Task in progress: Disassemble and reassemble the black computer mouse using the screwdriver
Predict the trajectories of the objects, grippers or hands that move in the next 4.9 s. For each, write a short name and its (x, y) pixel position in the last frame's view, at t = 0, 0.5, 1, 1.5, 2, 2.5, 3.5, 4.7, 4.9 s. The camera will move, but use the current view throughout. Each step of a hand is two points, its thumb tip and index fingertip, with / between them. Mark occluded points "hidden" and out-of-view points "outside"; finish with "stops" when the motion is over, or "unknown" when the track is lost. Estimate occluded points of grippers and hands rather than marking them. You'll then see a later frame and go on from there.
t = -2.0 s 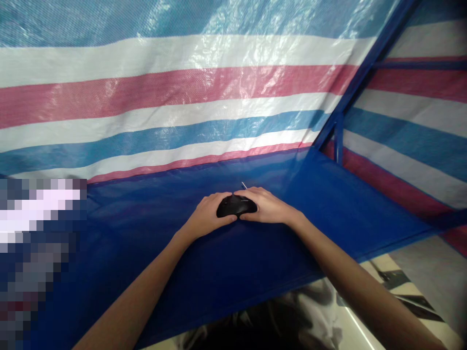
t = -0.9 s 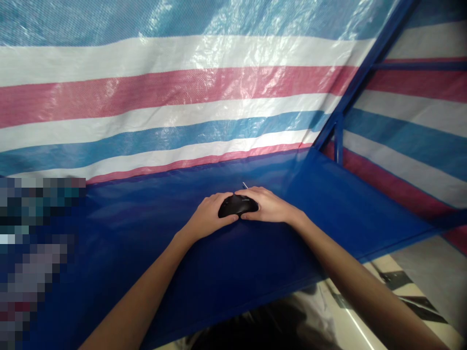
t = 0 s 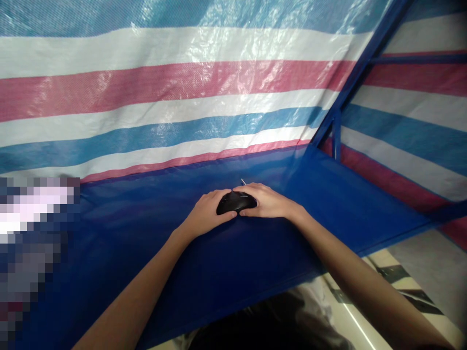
left hand: (234, 212)/(232, 193) (235, 212)/(232, 193) (234, 213)/(233, 193) (235, 212)/(233, 194) (235, 212)/(233, 193) (235, 215)/(233, 191) (234, 216)/(230, 186) (232, 215)/(226, 180) (230, 215)/(226, 182)

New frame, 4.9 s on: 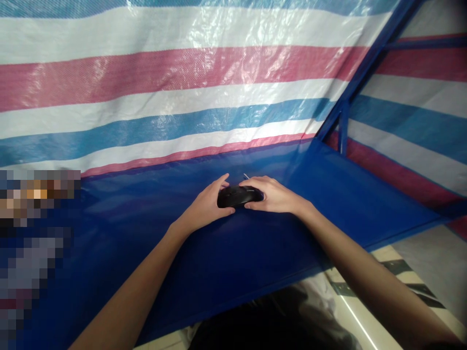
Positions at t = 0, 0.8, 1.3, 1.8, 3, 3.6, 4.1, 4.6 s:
black computer mouse: (239, 196) (239, 196) (237, 195) (229, 191) (227, 189) (240, 220) (228, 211) (223, 206)
screwdriver with clear and red handle: (247, 176) (247, 176) (247, 176) hidden hidden hidden (254, 186) (255, 189)
left hand: (233, 209)/(229, 176) (234, 211)/(232, 183) (218, 183)/(229, 187) (210, 182)/(220, 184) (205, 173)/(218, 183) (245, 204)/(246, 195) (230, 192)/(233, 189) (224, 191)/(227, 179)
right hand: (247, 205)/(238, 189) (246, 209)/(236, 188) (243, 206)/(236, 183) (236, 170)/(232, 185) (234, 198)/(231, 180) (237, 182)/(236, 190) (251, 191)/(254, 188) (265, 195)/(255, 189)

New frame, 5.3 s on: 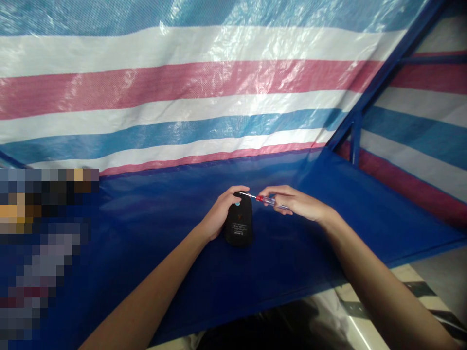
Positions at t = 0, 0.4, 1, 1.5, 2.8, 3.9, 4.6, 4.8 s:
black computer mouse: (239, 219) (238, 219) (237, 219) (237, 220) (237, 222) (240, 229) stops
screwdriver with clear and red handle: (263, 199) (261, 197) (262, 198) (264, 194) (269, 189) (258, 177) (251, 179) (256, 178)
left hand: (240, 201)/(249, 190) (237, 192)/(246, 189) (237, 187)/(246, 192) (240, 187)/(248, 192) (244, 194)/(247, 195) (249, 197)/(251, 203) stops
right hand: (272, 202)/(261, 204) (274, 202)/(259, 200) (273, 200)/(258, 200) (275, 197)/(260, 196) (277, 193)/(272, 184) (246, 172)/(259, 162) (239, 193)/(242, 190) (245, 194)/(249, 196)

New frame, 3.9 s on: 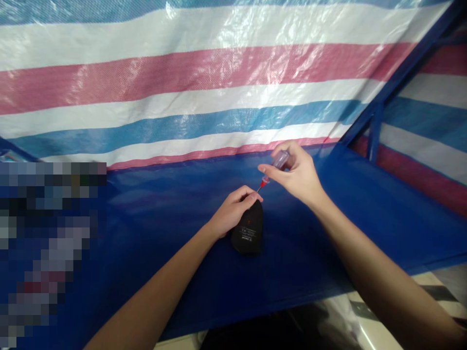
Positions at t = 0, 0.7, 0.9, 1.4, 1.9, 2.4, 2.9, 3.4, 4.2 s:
screwdriver with clear and red handle: (270, 173) (261, 175) (267, 174) (264, 176) (261, 175) (263, 172) (266, 176) (266, 173) (253, 174)
right hand: (257, 167)/(271, 156) (249, 190)/(251, 187) (255, 191)/(259, 193) (254, 195)/(254, 199) (250, 195)/(258, 194) stops

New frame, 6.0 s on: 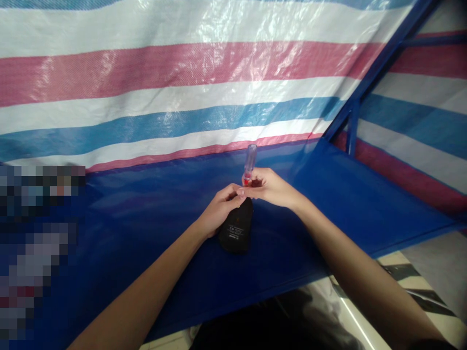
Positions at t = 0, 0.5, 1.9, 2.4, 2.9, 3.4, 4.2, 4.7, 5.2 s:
black computer mouse: (236, 226) (237, 225) (236, 225) (234, 222) (231, 201) (225, 189) (236, 184) (242, 175) (245, 177)
screwdriver with clear and red handle: (249, 171) (251, 174) (256, 170) (255, 165) (244, 191) stops
left hand: (248, 195)/(246, 196) (248, 196)/(242, 198) (249, 197)/(250, 196) (242, 195)/(242, 183) (221, 182)/(218, 172) (206, 177)/(208, 173) (218, 174)/(222, 182) (226, 178)/(227, 173) (228, 185)/(231, 170)
right hand: (238, 192)/(245, 191) (236, 192)/(249, 194) (240, 186)/(246, 190) (245, 174)/(250, 186) (246, 198)/(252, 197) (228, 209)/(218, 181) (239, 184)/(238, 167) (248, 163)/(245, 169) (250, 164)/(243, 181)

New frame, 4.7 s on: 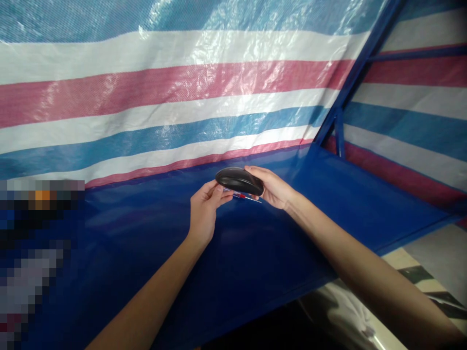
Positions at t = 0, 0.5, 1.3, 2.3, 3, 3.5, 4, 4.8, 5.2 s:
black computer mouse: (239, 181) (242, 183) (235, 181) (235, 182) (237, 181) (234, 185) (232, 177) (240, 190) (230, 199)
left hand: (224, 184)/(225, 180) (226, 191)/(228, 176) (226, 186)/(221, 180) (223, 183)/(218, 175) (234, 192)/(221, 173) (229, 187)/(220, 173) (225, 180)/(222, 179) (230, 185)/(234, 191) (238, 191)/(236, 185)
right hand: (244, 168)/(241, 174) (246, 169)/(241, 187) (249, 165)/(243, 167) (244, 174)/(244, 191) (246, 168)/(244, 173) (243, 174)/(240, 179) (243, 180)/(240, 172) (246, 172)/(244, 181) (238, 188)/(231, 172)

